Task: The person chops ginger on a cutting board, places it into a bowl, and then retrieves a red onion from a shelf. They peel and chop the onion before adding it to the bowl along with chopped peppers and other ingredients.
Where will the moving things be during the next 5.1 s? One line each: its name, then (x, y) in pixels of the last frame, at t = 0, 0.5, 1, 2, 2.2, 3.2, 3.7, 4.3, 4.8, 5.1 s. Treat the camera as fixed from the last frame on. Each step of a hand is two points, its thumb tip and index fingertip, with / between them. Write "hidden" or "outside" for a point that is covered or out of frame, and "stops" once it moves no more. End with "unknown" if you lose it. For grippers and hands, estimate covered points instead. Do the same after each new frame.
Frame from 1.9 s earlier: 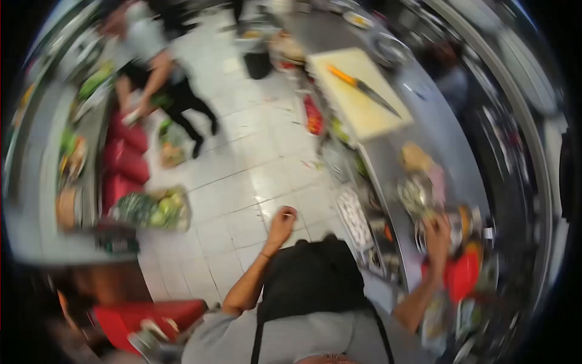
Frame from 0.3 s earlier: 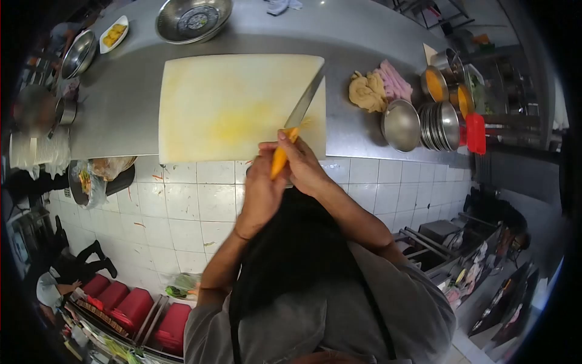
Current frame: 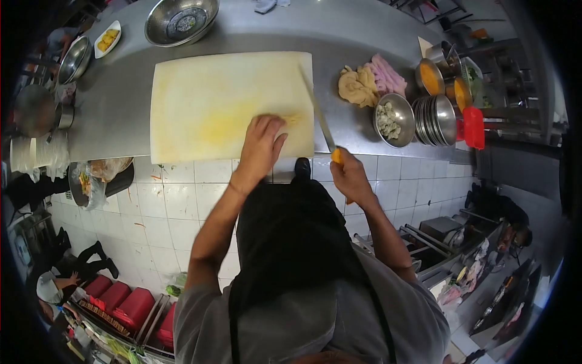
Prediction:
orange-handled chef's knife: (328, 138) (328, 149) (322, 149) (316, 152) (309, 146) (314, 152) (365, 140) (312, 156) (335, 155) (435, 163)
yellow ginger pieces: (291, 119) (297, 118) (294, 117) (290, 118) (290, 117) (287, 119) (283, 118) (279, 120) (304, 107) (419, 113)
left hand: (284, 134)/(284, 124) (292, 124)/(293, 118) (290, 125)/(290, 121) (282, 128)/(282, 124) (280, 128)/(280, 123) (274, 135)/(274, 120) (266, 115)/(265, 105) (284, 133)/(274, 105) (304, 117)/(299, 99) (418, 122)/(419, 102)
right hand: (335, 161)/(335, 151) (343, 177)/(347, 169) (340, 174)/(345, 168) (334, 173)/(338, 165) (327, 168)/(330, 159) (333, 170)/(333, 160) (373, 156)/(378, 152) (317, 172)/(320, 174) (334, 174)/(337, 170) (420, 184)/(423, 186)

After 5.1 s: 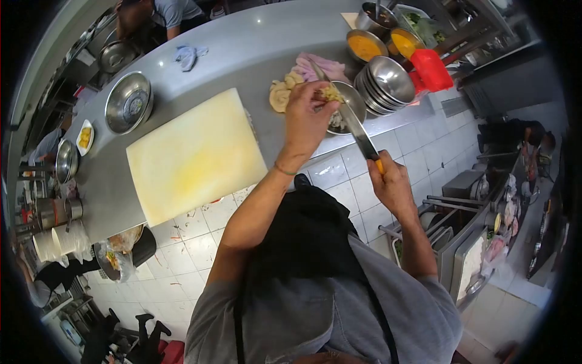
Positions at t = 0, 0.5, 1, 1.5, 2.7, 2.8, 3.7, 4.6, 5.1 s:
orange-handled chef's knife: (360, 136) (369, 138) (350, 143) (378, 135) (216, 142) (229, 148) stops
yellow ginger pieces: (331, 94) (341, 109) hidden hidden hidden hidden hidden hidden hidden
red onion: hidden hidden hidden hidden hidden hidden hidden (150, 194) (175, 247)
left hand: (335, 103)/(326, 83) (325, 108)/(324, 103) (338, 114)/(316, 98) (325, 116)/(319, 105) (245, 285)/(242, 285) (246, 284)/(244, 284) (247, 269)/(245, 275) (242, 269)/(241, 273) (251, 269)/(247, 272)
right hand: (370, 163)/(377, 163) (379, 154)/(385, 156) (359, 165)/(362, 172) (389, 157)/(391, 157) (205, 207)/(197, 199) (206, 237)/(200, 231) (159, 214)/(153, 206) (152, 200)/(150, 195) (180, 249)/(171, 249)

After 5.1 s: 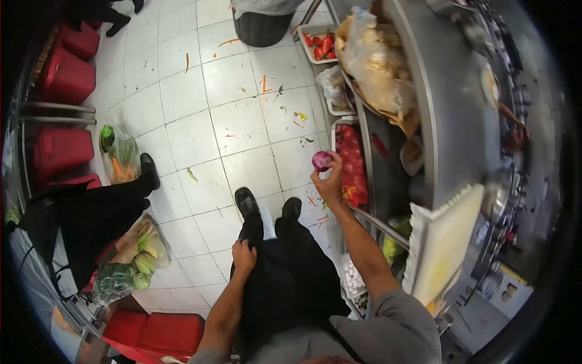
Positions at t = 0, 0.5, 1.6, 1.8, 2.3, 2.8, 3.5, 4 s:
orange-handled chef's knife: (438, 301) (438, 301) (431, 320) (428, 329) (427, 327) (423, 300) (449, 283) (449, 283)
red onion: (321, 161) (362, 268) (436, 299) (437, 301) (437, 299) (436, 300) (437, 297) (439, 290)
left hand: (254, 248)/(247, 240) (355, 279)/(357, 252) (432, 301)/(440, 296) (434, 303)/(443, 298) (433, 301)/(441, 296) (432, 302)/(440, 297) (432, 300)/(438, 291) (446, 286)/(447, 271)
right hand: (316, 170)/(327, 161) (349, 280)/(372, 282) (414, 337)/(418, 335) (413, 348)/(416, 345) (410, 350)/(415, 346) (413, 317)/(417, 310) (440, 298)/(444, 295) (433, 293)/(441, 289)

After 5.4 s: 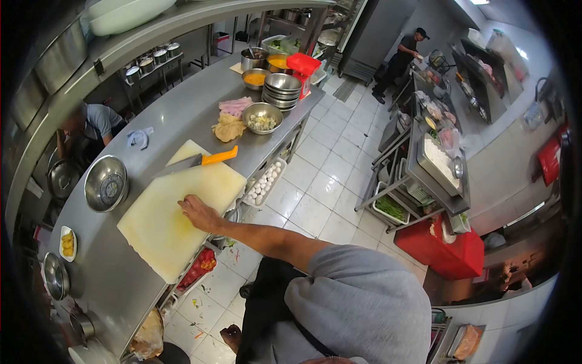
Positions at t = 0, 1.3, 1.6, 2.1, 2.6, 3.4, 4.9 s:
red onion: (183, 207) hidden hidden hidden hidden (203, 206) (225, 207)
red onion half: (233, 334) hidden hidden (183, 297) hidden hidden hidden
left hand: (231, 326)/(228, 328) (239, 317)/(242, 318) (226, 312)/(228, 311) (180, 298)/(180, 297) (229, 284)/(228, 285) (200, 212)/(199, 209) (225, 209)/(215, 204)
right hand: (186, 213)/(180, 203) (187, 207)/(180, 200) (183, 207)/(178, 198) (183, 207)/(181, 194) (187, 205)/(181, 192) (209, 216)/(195, 191) (234, 196)/(229, 196)

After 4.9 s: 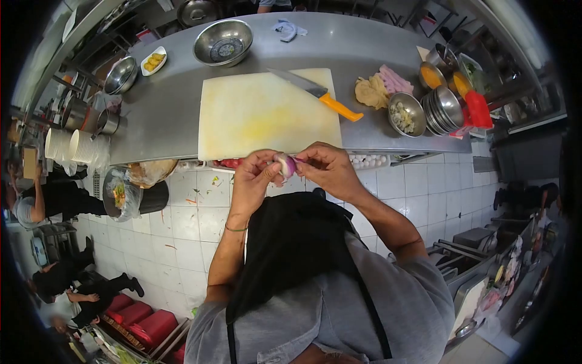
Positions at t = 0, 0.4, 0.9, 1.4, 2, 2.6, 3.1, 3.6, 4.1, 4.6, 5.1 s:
red onion: (285, 166) (293, 171) (284, 186) (225, 238) (211, 235) (198, 232) (196, 240) (193, 246) (191, 253) (232, 237) (225, 209)
red onion peel: (298, 161) (309, 169) (313, 163) (239, 203) (242, 211) (247, 207) (156, 211) hidden hidden hidden hidden
left hand: (282, 168)/(280, 153) (300, 179)/(293, 157) (279, 185)/(283, 172) (219, 232)/(221, 232) (220, 268)/(220, 269) (196, 230)/(196, 230) (228, 284)/(228, 287) (217, 271)/(216, 276) (195, 248)/(190, 253) (237, 231)/(229, 234) (235, 206)/(218, 204)
right hand: (301, 166)/(297, 162) (314, 171)/(313, 162) (321, 157)/(319, 154) (240, 198)/(242, 198) (239, 207)/(242, 206) (247, 202)/(249, 201) (155, 204)/(157, 204) (186, 211)/(190, 209) (250, 183)/(251, 183) (286, 195)/(284, 190) (301, 191)/(296, 186)

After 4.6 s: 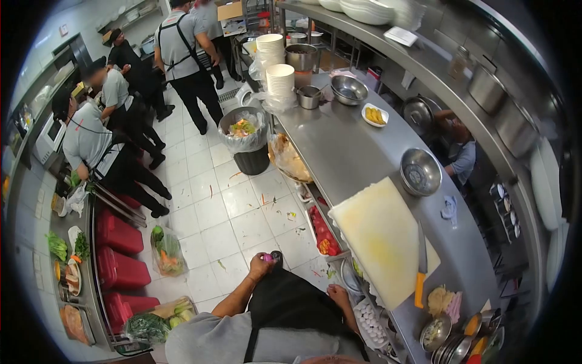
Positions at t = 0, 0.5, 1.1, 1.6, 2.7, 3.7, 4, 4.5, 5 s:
orange-handled chef's knife: (422, 264) (422, 264) (422, 264) (422, 264) (422, 264) (422, 264) (422, 264) (422, 264) (409, 307)
red onion: (267, 258) (304, 250) (378, 246) (375, 244) (375, 244) (373, 245) (375, 243) (393, 259) (399, 269)
left hand: (276, 261)/(268, 255) (312, 258)/(306, 243) (372, 255)/(381, 241) (374, 251)/(381, 238) (372, 251)/(378, 237) (373, 247)/(378, 235) (374, 247)/(377, 241) (390, 265)/(400, 252) (389, 268)/(400, 260)
right hand: (328, 288)/(330, 284) (343, 300)/(344, 293) (386, 283)/(387, 277) (400, 290)/(405, 286) (392, 286)/(399, 282) (385, 309)/(401, 300) (385, 308)/(399, 294) (413, 297)/(423, 287) (406, 317)/(409, 313)

